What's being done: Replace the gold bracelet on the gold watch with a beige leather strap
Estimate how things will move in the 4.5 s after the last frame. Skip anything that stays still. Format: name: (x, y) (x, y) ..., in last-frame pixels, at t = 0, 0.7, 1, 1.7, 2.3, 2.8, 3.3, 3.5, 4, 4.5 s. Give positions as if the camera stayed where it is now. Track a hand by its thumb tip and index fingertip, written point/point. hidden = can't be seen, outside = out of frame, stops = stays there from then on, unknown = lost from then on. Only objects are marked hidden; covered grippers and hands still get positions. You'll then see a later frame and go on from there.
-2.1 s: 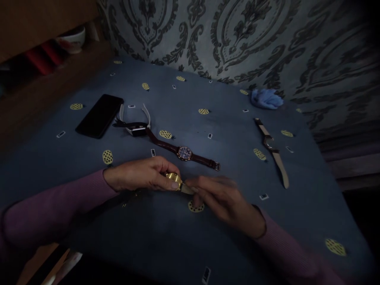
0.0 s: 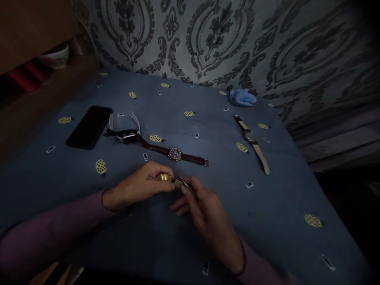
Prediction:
gold watch case: (164, 178) (169, 179) (171, 179) (171, 179) (173, 185) (170, 188) (168, 179) stops
thin metal spring bar tool: (186, 184) (188, 179) (187, 178) (188, 179) (189, 183) (190, 192) (186, 183) (182, 184) (190, 176) (189, 175)
left hand: (179, 186)/(170, 191) (179, 184)/(173, 185) (181, 184)/(177, 188) (179, 183)/(174, 188) (179, 198)/(174, 189) (174, 202)/(176, 185) (177, 190)/(168, 187) (174, 190)/(168, 192) (173, 188)/(169, 187) (175, 181)/(169, 190)
right hand: (181, 184)/(175, 181) (180, 180)/(184, 192) (181, 180)/(186, 191) (180, 181)/(183, 190) (183, 187)/(187, 198) (176, 190)/(179, 202) (174, 182)/(183, 196) (176, 186)/(183, 200) (184, 178)/(187, 188) (182, 177)/(187, 189)

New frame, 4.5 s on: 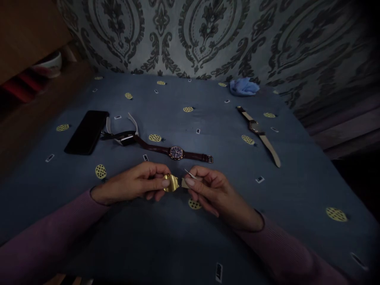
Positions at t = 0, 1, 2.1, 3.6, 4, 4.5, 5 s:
gold watch case: (171, 183) (171, 186) (170, 186) (169, 188) (169, 189) stops
beige leather strap piece: (185, 183) (183, 186) (182, 187) (182, 187) (182, 190) (182, 193) (181, 193)
thin metal spring bar tool: (191, 174) (189, 176) (188, 178) (191, 179) (191, 181) (188, 183) (187, 183)
left hand: (176, 182)/(171, 192) (178, 185)/(171, 194) (176, 186)/(170, 194) (174, 188)/(170, 195) (174, 186)/(170, 197) (174, 186)/(168, 198) (174, 187)/(168, 200)
right hand: (183, 177)/(190, 189) (181, 180)/(190, 191) (180, 183)/(188, 193) (180, 181)/(185, 187) (179, 185)/(182, 189) (179, 187)/(182, 193) (178, 187)/(183, 194)

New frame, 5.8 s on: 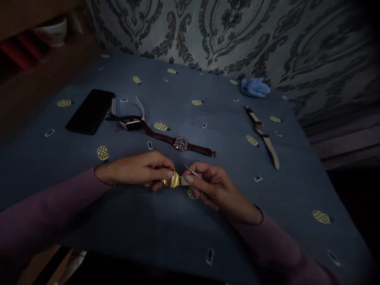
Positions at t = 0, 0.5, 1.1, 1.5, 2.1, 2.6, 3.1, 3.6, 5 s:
gold watch case: (172, 180) (172, 179) (174, 178) (176, 179) (173, 184) (173, 189) (171, 190) (169, 185) (165, 181)
beige leather strap piece: (185, 181) (185, 180) (186, 178) (188, 180) (184, 182) (184, 184) (183, 185) (188, 178) (197, 168)
thin metal spring bar tool: (192, 171) (193, 170) (196, 169) (197, 168) (194, 169) (194, 170) (194, 170) (200, 167) (187, 184)
left hand: (179, 175)/(171, 188) (180, 174)/(171, 186) (181, 176)/(173, 187) (182, 178)/(177, 188) (181, 182)/(175, 193) (189, 181)/(175, 190) (194, 182)/(184, 193) (185, 179)/(172, 186) (175, 172)/(163, 179)
right hand: (183, 175)/(187, 182) (183, 173)/(187, 179) (184, 171)/(188, 180) (186, 171)/(190, 180) (181, 176)/(186, 179) (182, 176)/(187, 178) (182, 175)/(187, 179) (193, 167)/(193, 177) (187, 184)/(182, 191)

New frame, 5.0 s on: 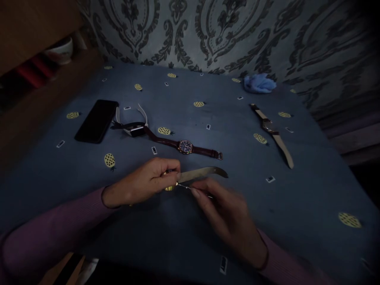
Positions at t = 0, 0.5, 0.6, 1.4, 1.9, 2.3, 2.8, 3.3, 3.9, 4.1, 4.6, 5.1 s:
gold watch case: (170, 187) (171, 186) (171, 186) (171, 188) (171, 189) (171, 190) (172, 189) (175, 189) stops
beige leather strap piece: (202, 172) (203, 171) (203, 171) (204, 172) (204, 173) (205, 174) (205, 173) (208, 172) stops
left hand: (180, 177)/(169, 185) (181, 175)/(169, 184) (182, 176)/(169, 184) (182, 177)/(171, 186) (184, 178)/(173, 187) (182, 179)/(172, 187) (184, 177)/(171, 185) (187, 179)/(172, 188) (189, 180)/(174, 190) stops
right hand: (193, 189)/(189, 196) (196, 188)/(190, 195) (197, 187)/(190, 195) (197, 187)/(191, 199) (197, 186)/(198, 205) (196, 187)/(194, 201) (195, 184)/(197, 202) (194, 191)/(190, 198) (196, 190)/(195, 205) (197, 191)/(197, 207) (196, 191)/(197, 210) (198, 190)/(205, 213)

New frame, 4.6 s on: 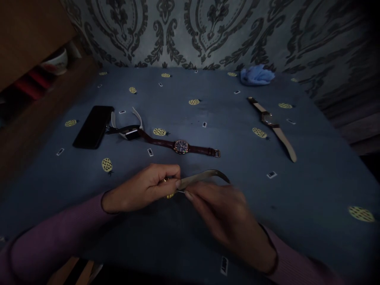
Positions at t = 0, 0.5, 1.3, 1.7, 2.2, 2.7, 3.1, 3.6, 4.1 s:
right hand: (190, 192)/(192, 211) (191, 191)/(199, 214) (190, 191)/(194, 212) (191, 192)/(198, 214) (189, 192)/(194, 210) (190, 192)/(187, 203) (192, 193)/(188, 205) (192, 193)/(187, 207) (192, 194)/(190, 211)

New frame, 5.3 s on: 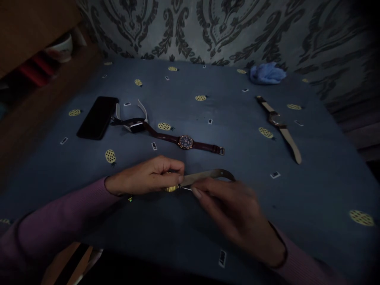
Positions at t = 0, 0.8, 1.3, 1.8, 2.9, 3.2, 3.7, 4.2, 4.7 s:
gold watch case: (172, 188) (172, 188) (172, 188) (172, 188) (172, 187) (171, 188) (171, 188) (176, 181) (176, 178)
beige leather strap piece: (208, 174) (207, 175) (207, 174) (207, 174) (207, 175) (207, 175) (207, 175) (213, 166) (202, 168)
thin metal spring bar tool: (190, 189) (191, 190) (190, 189) (191, 190) (191, 189) (191, 189) (191, 190) (208, 184) (208, 179)
left hand: (190, 178)/(172, 187) (189, 178)/(172, 187) (187, 179)/(172, 187) (187, 178)/(172, 186) (187, 179)/(172, 187) (186, 179)/(172, 187) (187, 179)/(172, 187) (194, 174)/(177, 179) (192, 171)/(179, 177)
right hand: (197, 189)/(196, 206) (198, 189)/(193, 204) (197, 190)/(191, 202) (196, 189)/(190, 200) (197, 190)/(191, 200) (197, 189)/(191, 200) (196, 189)/(190, 200) (202, 180)/(201, 196) (199, 175)/(203, 191)

